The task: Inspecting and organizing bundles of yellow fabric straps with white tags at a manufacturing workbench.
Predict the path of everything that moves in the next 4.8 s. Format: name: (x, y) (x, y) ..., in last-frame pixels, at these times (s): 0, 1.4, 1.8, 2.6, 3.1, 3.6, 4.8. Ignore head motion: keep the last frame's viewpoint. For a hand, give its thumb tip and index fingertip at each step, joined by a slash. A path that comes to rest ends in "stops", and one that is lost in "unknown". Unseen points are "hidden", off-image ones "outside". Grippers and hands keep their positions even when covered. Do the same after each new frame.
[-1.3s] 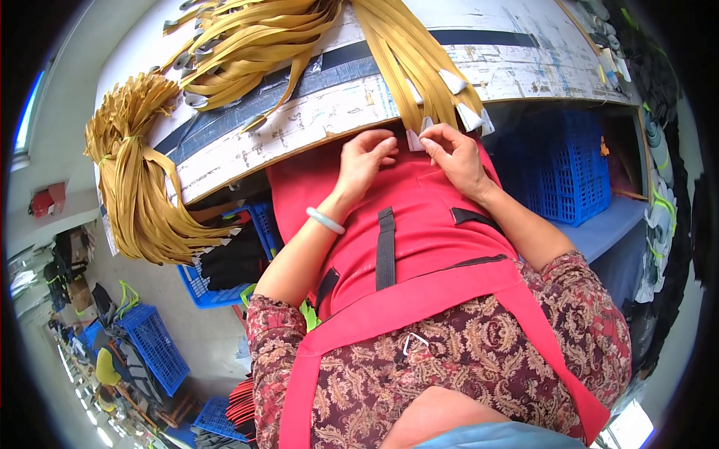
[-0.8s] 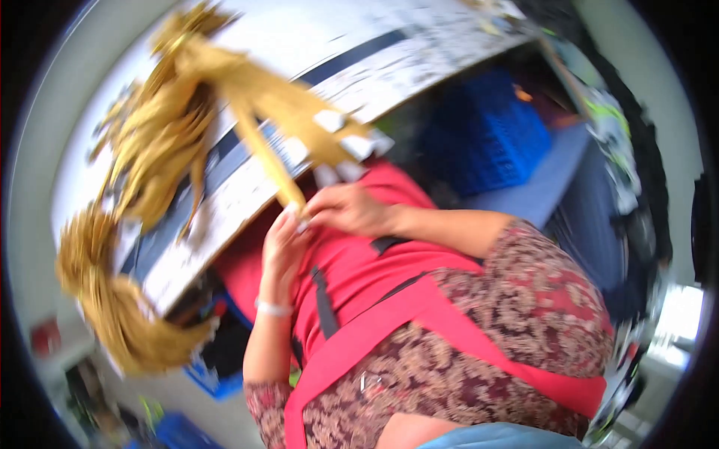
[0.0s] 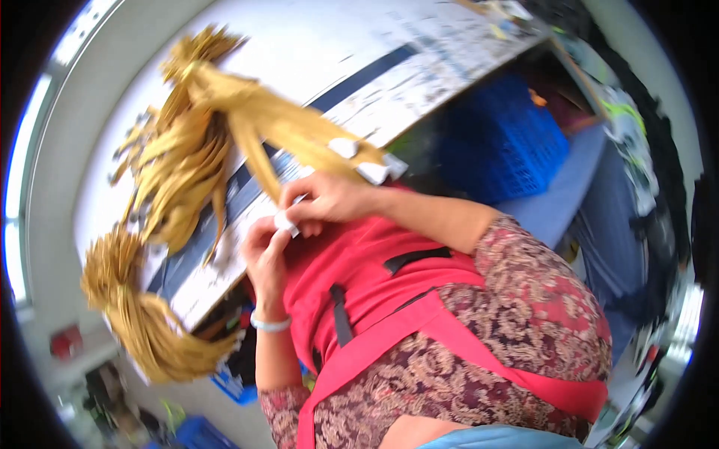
yellow strap with white tag: (253, 152) (227, 174) (234, 172) (228, 191) hidden hidden hidden
yellow strap with white tag: hidden hidden hidden hidden (294, 149) (275, 164) (227, 177)
left hand: (282, 231)/(282, 227) (267, 233)/(264, 238) (270, 234)/(266, 237) (259, 245)/(255, 251) (219, 282)/(216, 275) (341, 223)/(340, 211) (268, 238)/(262, 234)
right hand: (287, 216)/(286, 220) (267, 223)/(268, 218) (272, 230)/(276, 223) (270, 226)/(276, 228) (355, 190)/(359, 186) (352, 214)/(349, 205) (266, 221)/(260, 215)

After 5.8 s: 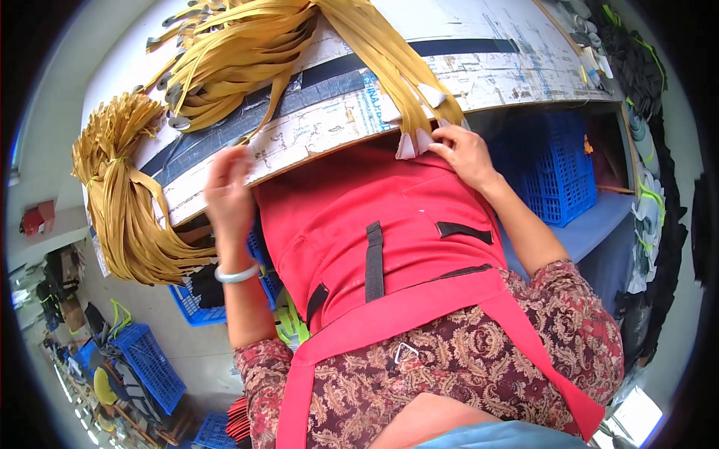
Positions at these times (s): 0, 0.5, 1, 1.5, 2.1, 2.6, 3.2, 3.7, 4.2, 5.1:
yellow strap with white tag: (388, 70) (380, 66) (352, 60) (330, 63) (315, 65) (337, 59) hidden hidden hidden hidden
yellow strap with white tag: hidden hidden hidden hidden hidden hidden (395, 49) (329, 27) (295, 20) (296, 17)
left hand: (243, 160)/(246, 150) (409, 151)/(419, 145) (402, 163)/(395, 149) (358, 175)/(358, 163) (330, 140)/(326, 138) (331, 149)/(322, 149) (264, 142)/(266, 133) (389, 119)/(389, 112) (367, 131)/(358, 119) (312, 95)/(305, 86)
right hand: (440, 141)/(443, 137) (423, 149)/(421, 146) (419, 134)/(414, 127) (365, 151)/(365, 144) (341, 129)/(346, 125) (342, 125)/(348, 133) (449, 105)/(452, 100) (400, 116)/(406, 112) (378, 103)/(367, 94) (334, 83)/(336, 83)

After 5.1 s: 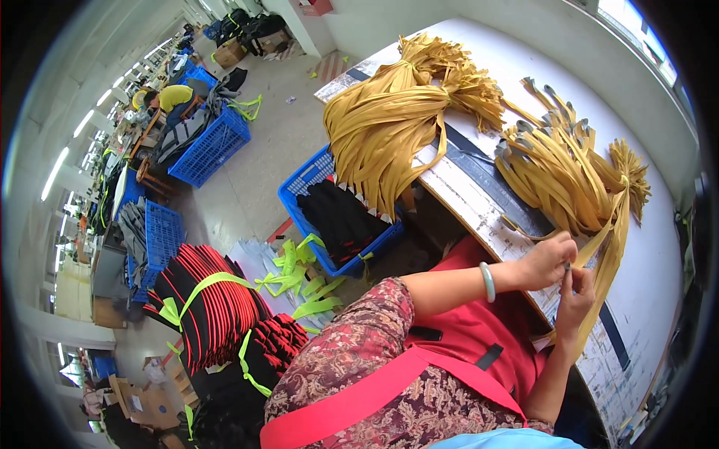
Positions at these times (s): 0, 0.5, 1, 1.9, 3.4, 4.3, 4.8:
yellow strap with white tag: (607, 227) (594, 236) hidden hidden hidden hidden hidden
yellow strap with white tag: hidden hidden (596, 279) (598, 284) (602, 249) (600, 250) (598, 242)
left hand: (564, 265)/(570, 258) (550, 285)/(550, 282) (440, 101)/(443, 94) (526, 344)/(529, 345) (576, 319)/(579, 310) (569, 320)/(572, 311) (557, 269)/(558, 263)
right hand: (572, 272)/(572, 274) (568, 284)/(563, 293) (561, 322)/(558, 327) (545, 344)/(550, 342) (590, 315)/(588, 310) (579, 311)/(581, 312) (563, 277)/(566, 278)

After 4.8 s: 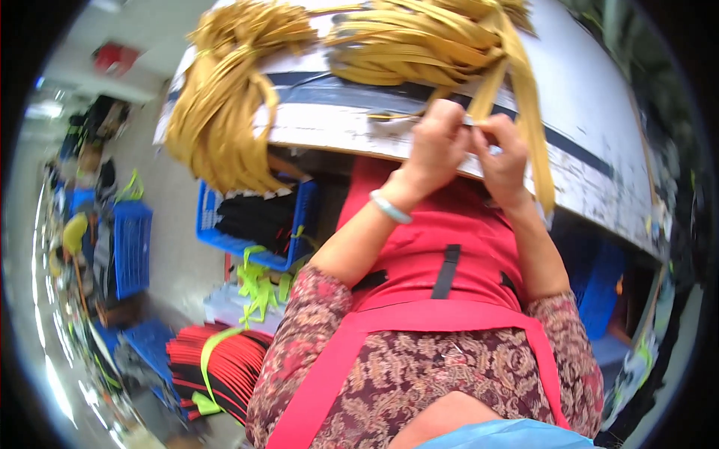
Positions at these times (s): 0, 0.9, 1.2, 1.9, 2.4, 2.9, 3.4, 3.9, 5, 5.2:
yellow strap with white tag: (494, 76) (432, 69) hidden hidden hidden hidden hidden hidden hidden hidden
yellow strap with white tag: hidden (526, 127) (522, 131) (500, 90) (498, 87) (499, 90) (498, 94) (495, 92) (487, 90) (488, 96)
left hand: (465, 131)/(461, 124) (336, 76)/(334, 70) (442, 167)/(448, 163) (480, 170)/(480, 166) (482, 176)/(478, 167) (471, 150)/(469, 146) (462, 139)/(463, 138) (462, 145)/(463, 143) (457, 152)/(453, 149) (459, 158)/(454, 154)
right hand: (478, 134)/(482, 133) (534, 168)/(526, 174) (510, 188)/(514, 187) (501, 172)/(495, 163) (492, 161)/(493, 153) (481, 164)/(484, 154) (477, 160)/(483, 150) (468, 163)/(474, 153) (478, 149)/(476, 151) (475, 151)/(474, 159)

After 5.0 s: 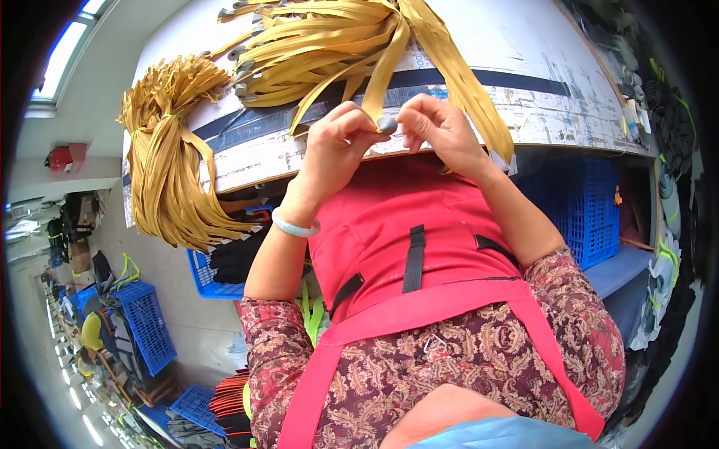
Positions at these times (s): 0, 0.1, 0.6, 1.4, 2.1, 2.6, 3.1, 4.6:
yellow strap with white tag: hidden hidden (471, 94) (405, 96) (405, 61) (406, 51) (407, 66) hidden
yellow strap with white tag: hidden hidden hidden (441, 66) (441, 66) (441, 66) (441, 66) (412, 70)
left hand: (382, 137)/(376, 135) (386, 141)/(379, 140) (247, 157)/(244, 150) (402, 212)/(404, 202) (394, 182)/(392, 165) (383, 153)/(394, 147) (374, 148)/(374, 150) (402, 160)/(399, 156)
right hand: (399, 125)/(400, 128) (397, 128)/(401, 136) (486, 172)/(483, 172) (412, 189)/(412, 187) (407, 177)/(410, 173) (390, 110)/(397, 111) (387, 135)/(388, 139) (417, 160)/(414, 156)

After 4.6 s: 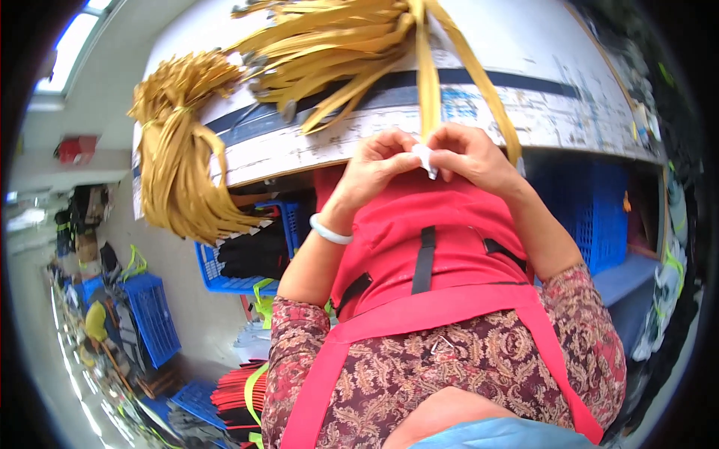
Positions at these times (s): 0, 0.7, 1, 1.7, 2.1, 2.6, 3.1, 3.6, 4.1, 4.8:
yellow strap with white tag: (427, 70) (419, 53) (422, 48) (411, 74) (395, 73) (335, 64) stops
yellow strap with white tag: (477, 73) (477, 73) (477, 73) (477, 73) (477, 73) (483, 83) (444, 91) (423, 84) (430, 79) (418, 79)
left hand: (415, 158)/(413, 154) (417, 155)/(411, 149) (394, 130)/(387, 105) (386, 156)/(389, 155) (320, 145)/(324, 134) (415, 181)/(421, 162) (420, 195)/(420, 187) (405, 176)/(404, 170) (402, 155)/(398, 155) (400, 179)/(400, 178)
right hand: (431, 159)/(427, 155) (422, 148)/(430, 148) (417, 131)/(415, 124) (415, 142)/(416, 150) (441, 150)/(441, 157) (497, 159)/(484, 159) (429, 190)/(426, 177) (416, 178)/(417, 172) (404, 158)/(409, 155) (424, 166)/(430, 175)

